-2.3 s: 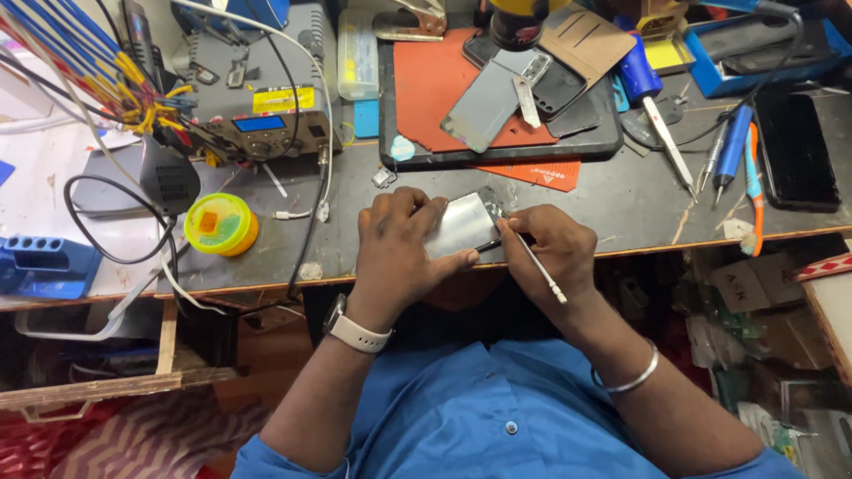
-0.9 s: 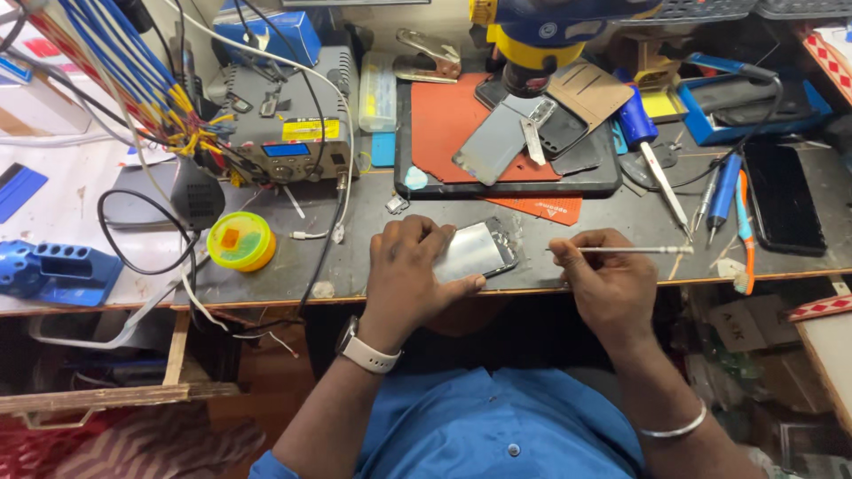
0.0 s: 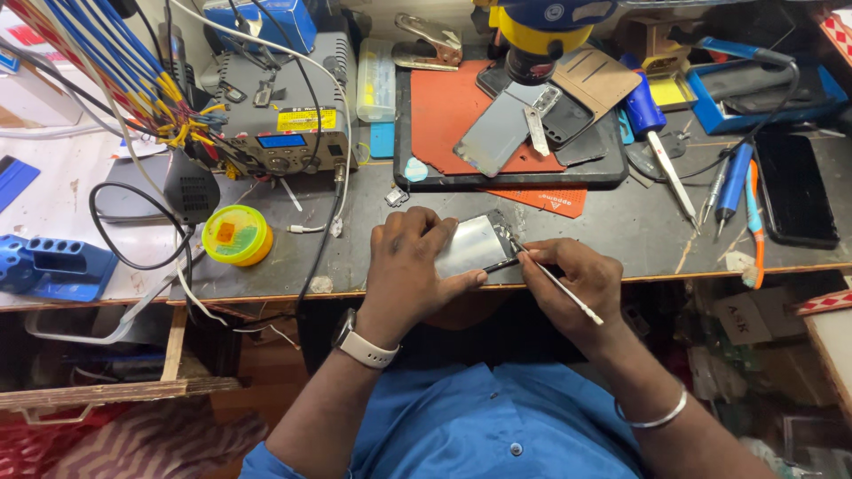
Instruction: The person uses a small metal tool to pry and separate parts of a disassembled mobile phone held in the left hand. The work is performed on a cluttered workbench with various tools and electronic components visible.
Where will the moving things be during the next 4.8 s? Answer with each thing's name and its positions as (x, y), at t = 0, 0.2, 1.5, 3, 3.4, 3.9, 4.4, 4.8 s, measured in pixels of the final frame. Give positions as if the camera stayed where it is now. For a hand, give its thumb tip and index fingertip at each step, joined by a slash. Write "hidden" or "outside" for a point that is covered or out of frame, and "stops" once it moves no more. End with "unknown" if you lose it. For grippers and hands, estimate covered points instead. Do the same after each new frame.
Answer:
thin metal pry tool: (556, 282) (566, 303) (532, 286) (526, 274) (534, 278) (540, 292) (537, 284) (541, 294)
right hand: (525, 259)/(531, 252) (534, 266)/(540, 261) (511, 249)/(518, 251) (508, 256)/(517, 253) (515, 254)/(522, 258) (518, 271)/(529, 271) (519, 259)/(534, 267) (520, 267)/(535, 275)

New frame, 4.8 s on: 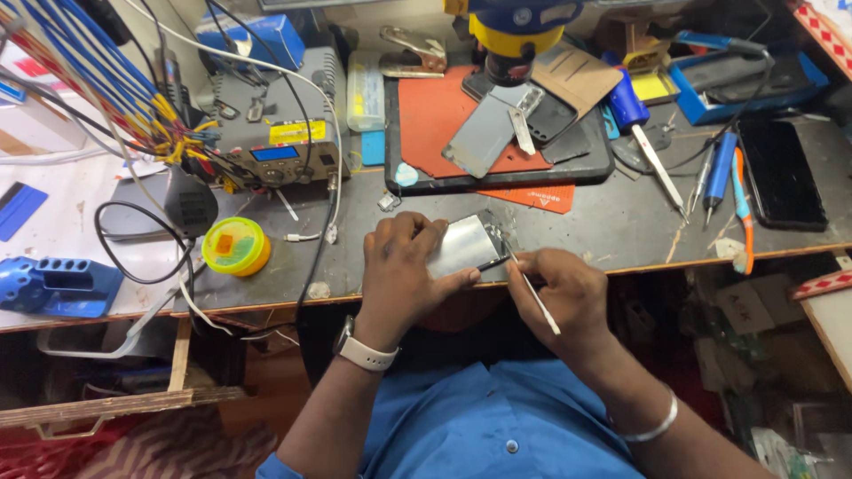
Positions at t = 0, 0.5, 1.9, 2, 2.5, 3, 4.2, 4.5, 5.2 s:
thin metal pry tool: (532, 290) (528, 275) (545, 272) (545, 281) (536, 273) (510, 244) (519, 256) (553, 258) (531, 268)
left hand: (477, 278)/(445, 227) (477, 281)/(445, 228) (478, 279)/(444, 224) (477, 280)/(445, 225) (477, 280)/(445, 226) (470, 262)/(431, 218) (474, 283)/(445, 224) stops
right hand: (511, 264)/(526, 271) (509, 253)/(521, 261) (517, 249)/(527, 251) (520, 259)/(529, 261) (513, 247)/(528, 257) (489, 225)/(502, 231) (497, 229)/(508, 233) (520, 235)/(526, 232) (504, 241)/(521, 248)

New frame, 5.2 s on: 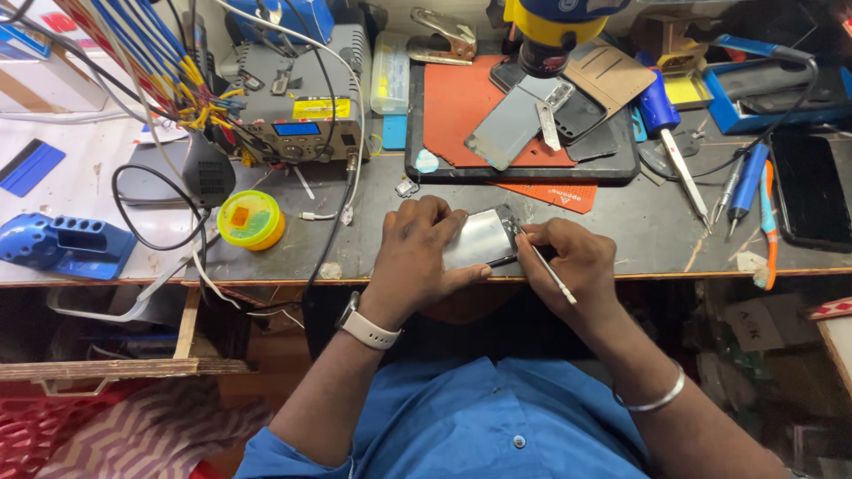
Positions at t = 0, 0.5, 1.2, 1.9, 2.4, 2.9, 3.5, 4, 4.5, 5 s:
thin metal pry tool: (546, 266) (562, 277) (556, 253) (561, 263) (551, 257) (556, 262) (561, 281) (565, 284) (561, 275) (558, 268)
right hand: (521, 236)/(537, 245) (534, 250)/(542, 249) (526, 230)/(531, 227) (529, 238)/(537, 238) (521, 233)/(528, 230) (523, 236)/(531, 234) (534, 254)/(541, 252) (538, 257)/(550, 263) (533, 247)/(543, 251) (529, 242)/(541, 244)

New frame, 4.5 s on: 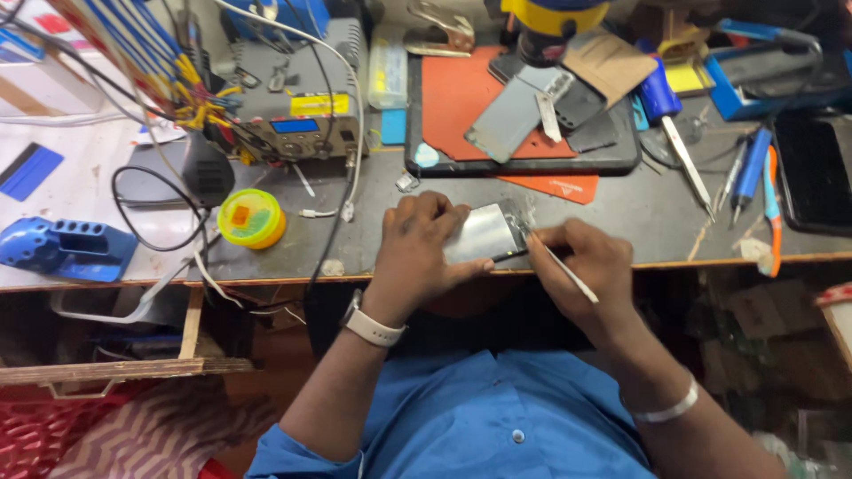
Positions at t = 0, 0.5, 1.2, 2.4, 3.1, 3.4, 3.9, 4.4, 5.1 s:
thin metal pry tool: (563, 266) (561, 259) (566, 229) (552, 239) (540, 237) (544, 237) (547, 242) (554, 238) (572, 282)
right hand: (535, 239)/(545, 242) (531, 234)/(542, 235) (524, 214)/(533, 215) (526, 213)/(538, 224) (515, 215)/(525, 221) (521, 213)/(533, 222) (520, 211)/(533, 218) (534, 213)/(547, 218) (547, 262)/(554, 255)

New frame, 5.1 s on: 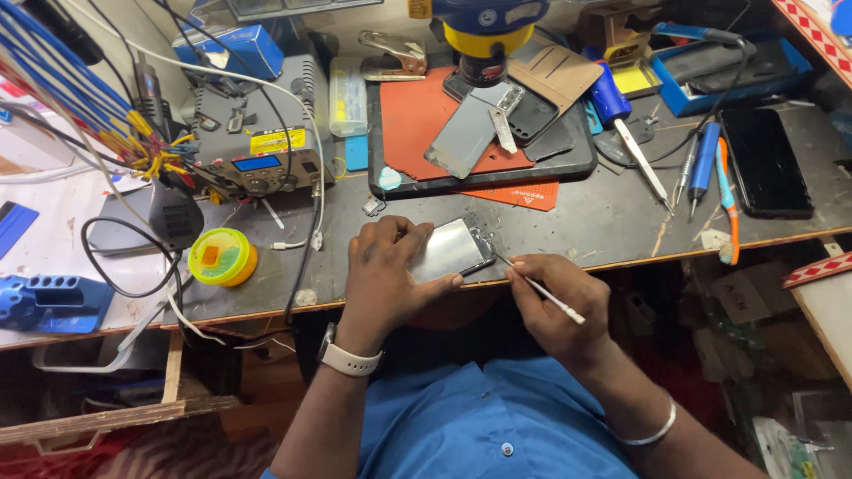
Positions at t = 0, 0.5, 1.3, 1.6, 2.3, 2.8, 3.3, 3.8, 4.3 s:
thin metal pry tool: (539, 287) (518, 273) (527, 215) (546, 224) (537, 231) (528, 238) (522, 237) (502, 230) (504, 241)
left hand: (461, 286)/(430, 228) (460, 282)/(429, 226) (463, 284)/(437, 226) (467, 277)/(436, 220) (465, 270)/(431, 215) (463, 275)/(432, 221) (461, 276)/(432, 223) stops
right hand: (513, 270)/(519, 263) (495, 253)/(502, 250) (494, 207)/(506, 209) (517, 217)/(522, 220) (483, 201)/(492, 206) (491, 225)/(507, 223) (481, 225)/(496, 224) (471, 221)/(484, 224) (477, 232)/(490, 232)

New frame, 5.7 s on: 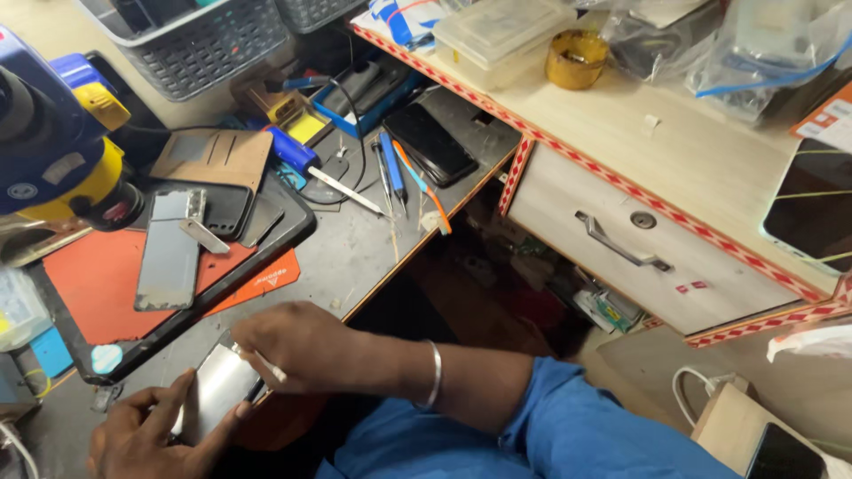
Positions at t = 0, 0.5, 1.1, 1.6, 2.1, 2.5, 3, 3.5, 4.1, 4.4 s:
disassembled phone with silver plate: (217, 392) (216, 377) (209, 379) (194, 398) (199, 395) (200, 393) (203, 385) (212, 370) stops
thin metal pry tool: (264, 363) (264, 360) (316, 307) (315, 312) (277, 307) (272, 296) (284, 291) (289, 269) (273, 268) (265, 267)
left hand: (241, 411)/(185, 374) (229, 377)/(186, 344) (246, 398)/(174, 371) (229, 451)/(106, 413) (210, 459)/(117, 431) (204, 464)/(115, 438) (201, 461)/(112, 436) (199, 460)/(114, 435) (199, 461)/(125, 441) (199, 461)/(126, 442)
right hand: (244, 356)/(256, 351) (243, 364)/(259, 355) (269, 328)/(272, 316) (273, 328)/(280, 314) (232, 341)/(238, 314) (228, 326)/(235, 304) (241, 309)/(247, 299) (253, 292)/(262, 280) (247, 288)/(256, 285) (248, 300)/(243, 284)

